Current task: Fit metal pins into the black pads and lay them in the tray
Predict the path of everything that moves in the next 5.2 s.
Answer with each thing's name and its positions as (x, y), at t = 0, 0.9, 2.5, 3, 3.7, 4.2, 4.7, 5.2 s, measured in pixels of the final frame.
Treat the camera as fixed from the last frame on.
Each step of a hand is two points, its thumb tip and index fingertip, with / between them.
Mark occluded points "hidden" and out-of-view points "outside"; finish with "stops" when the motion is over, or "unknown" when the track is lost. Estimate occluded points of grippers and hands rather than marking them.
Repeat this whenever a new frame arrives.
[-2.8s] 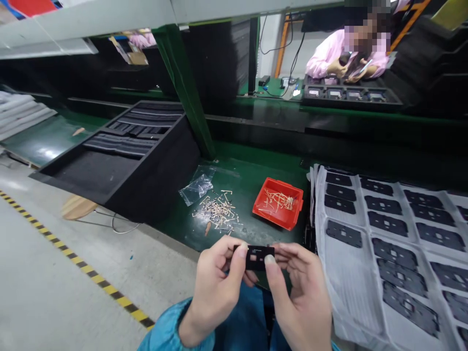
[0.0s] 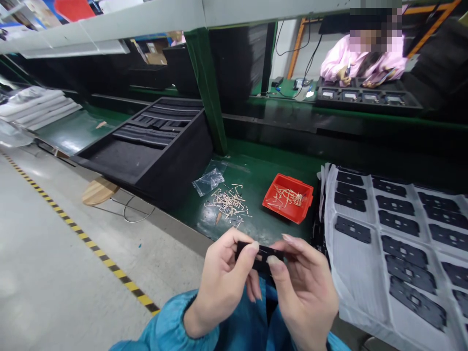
black plastic pad: (260, 258) (275, 312) (296, 240) hidden hidden hidden hidden hidden
small bent metal pin: hidden hidden hidden hidden (247, 205) (259, 215) (265, 213) (270, 210)
left hand: (260, 242)/(255, 254) (266, 305)/(278, 312) (277, 213)/(283, 220) (259, 159)/(258, 154) (256, 208)/(250, 213) (268, 217)/(266, 223) (272, 215)/(269, 222) (263, 204)/(268, 205)
right hand: (273, 257)/(284, 239) (297, 328)/(288, 324) (311, 260)/(328, 265) (265, 245)/(265, 238) (255, 222)/(244, 226) (265, 227)/(256, 237) (264, 232)/(259, 233) (279, 213)/(271, 219)

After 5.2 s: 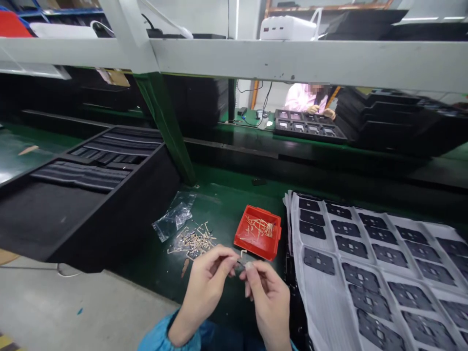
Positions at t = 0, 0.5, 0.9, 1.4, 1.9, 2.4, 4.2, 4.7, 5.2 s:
black plastic pad: (319, 261) (327, 266) (321, 241) (273, 315) (260, 322) (258, 326) outside outside outside
small bent metal pin: (241, 263) (255, 276) (269, 289) (290, 308) (270, 317) (267, 323) hidden hidden hidden
left hand: (232, 258)/(237, 259) (328, 265)/(326, 250) (330, 256)/(326, 253) (287, 325)/(281, 293) (264, 324)/(259, 320) (262, 331)/(259, 325) outside unknown

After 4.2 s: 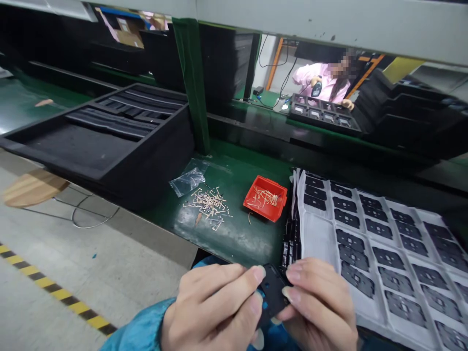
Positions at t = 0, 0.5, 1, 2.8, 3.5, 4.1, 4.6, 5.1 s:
black plastic pad: (270, 292) (271, 293) (258, 285) (282, 325) (280, 325) (281, 325) (297, 342) (249, 290)
right hand: (285, 298)/(286, 300) (290, 300)/(288, 307) (284, 284)/(279, 292) (302, 318)/(292, 334) (300, 314)/(291, 330) (296, 329)/(299, 318) outside (270, 290)/(260, 295)

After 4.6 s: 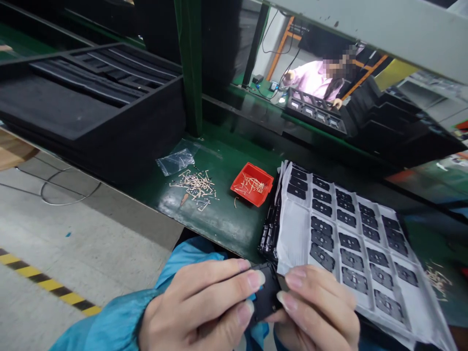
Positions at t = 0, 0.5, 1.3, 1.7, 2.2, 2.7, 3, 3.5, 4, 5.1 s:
black plastic pad: (264, 292) (227, 260) hidden hidden hidden hidden hidden hidden hidden hidden
small bent metal pin: hidden hidden hidden hidden (221, 199) (217, 201) (217, 197) (213, 197) (210, 195) (220, 199)
left hand: (240, 302)/(253, 286) (214, 236)/(218, 248) (208, 199)/(211, 200) (208, 198)/(215, 200) (212, 192)/(220, 199) (212, 191)/(216, 199) (215, 192)/(217, 199) (211, 191)/(215, 197) (207, 194)/(214, 193) (209, 168)/(212, 167)
right hand: (274, 301)/(278, 309) (247, 261)/(237, 265) (230, 202)/(234, 206) (250, 193)/(248, 197) (226, 201)/(221, 205) (223, 202)/(218, 207) (220, 201)/(215, 206) (214, 198)/(210, 203) (211, 198)/(207, 202) (225, 194)/(220, 208)

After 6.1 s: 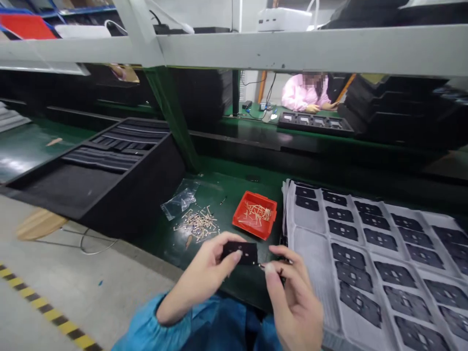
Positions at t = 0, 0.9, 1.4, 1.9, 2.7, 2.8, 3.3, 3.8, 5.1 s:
black plastic pad: (240, 253) (238, 286) (237, 285) (235, 294) (232, 290) (232, 288) (233, 285) (235, 284) (229, 284)
small bent metal pin: (262, 265) (240, 283) hidden hidden hidden hidden hidden hidden hidden
left hand: (242, 249)/(246, 244) (237, 290)/(250, 280) (220, 273)/(230, 293) (218, 268)/(220, 300) (220, 274)/(230, 290) (219, 273)/(231, 285) (214, 268)/(234, 278) (217, 273)/(240, 277) (217, 267)/(227, 284)
right hand: (267, 272)/(261, 276) (249, 287)/(241, 289) (247, 290)/(251, 291) (241, 302)/(256, 302) (242, 282)/(238, 282) (243, 284)/(234, 289) (240, 289)/(244, 294) (240, 278)/(246, 283) (241, 281)/(260, 254)

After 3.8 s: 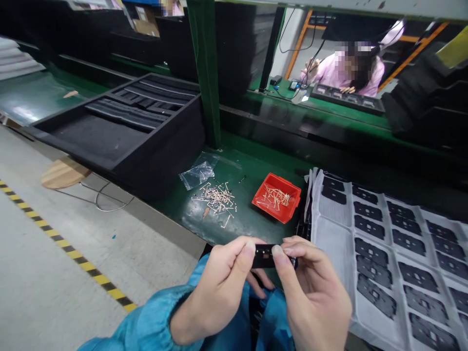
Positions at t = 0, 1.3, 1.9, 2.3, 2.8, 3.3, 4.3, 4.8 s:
black plastic pad: (268, 255) (263, 254) (263, 268) (287, 306) (285, 319) (280, 301) (254, 275) (246, 257)
left hand: (259, 242)/(276, 250) (254, 237)/(261, 254) (256, 260)/(269, 266) (270, 324)/(282, 320) (268, 323)/(282, 327) (261, 312)/(277, 304) (240, 272)/(255, 274) (237, 242)/(246, 258)
right hand: (278, 250)/(284, 256) (276, 254)/(302, 232) (288, 264)/(282, 259) (307, 315)/(301, 317) (306, 317)/(296, 334) (284, 300)/(283, 303) (272, 267)/(265, 270) (268, 264)/(281, 241)

